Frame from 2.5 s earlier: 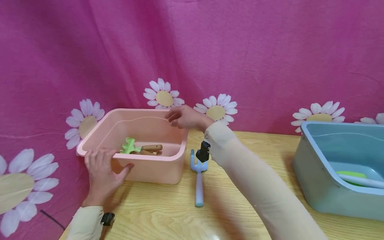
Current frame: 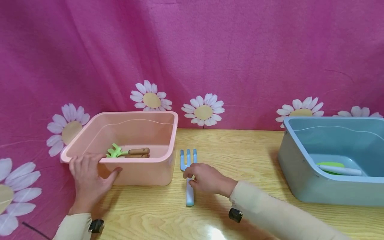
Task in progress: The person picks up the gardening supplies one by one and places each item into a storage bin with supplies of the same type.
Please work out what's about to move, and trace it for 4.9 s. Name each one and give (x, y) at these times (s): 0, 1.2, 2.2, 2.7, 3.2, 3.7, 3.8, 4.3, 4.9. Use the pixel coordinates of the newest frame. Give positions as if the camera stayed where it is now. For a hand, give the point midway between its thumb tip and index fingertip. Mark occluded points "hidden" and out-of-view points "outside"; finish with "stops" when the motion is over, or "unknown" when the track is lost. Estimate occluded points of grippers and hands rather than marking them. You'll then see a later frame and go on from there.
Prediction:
light blue garden fork: (190, 176) (190, 176) (193, 173) (193, 173) (195, 168) (200, 151) (200, 147) (200, 128) (186, 117)
right hand: (190, 178) (191, 183) (195, 177) (195, 178) (198, 172) (204, 157) (204, 153) (204, 136) (193, 124)

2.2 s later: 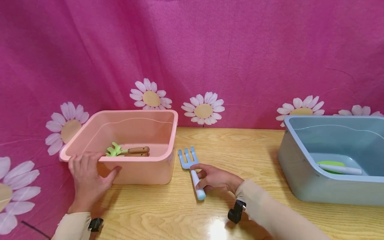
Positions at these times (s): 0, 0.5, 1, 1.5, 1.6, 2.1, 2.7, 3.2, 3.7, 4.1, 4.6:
light blue garden fork: (193, 172) (193, 172) (195, 166) (200, 150) (200, 146) (200, 127) (186, 115) (158, 115) (135, 127) (137, 127) (137, 140)
right hand: (195, 175) (195, 176) (198, 171) (204, 156) (204, 152) (204, 134) (193, 123) (168, 122) (147, 132) (147, 132) (152, 124)

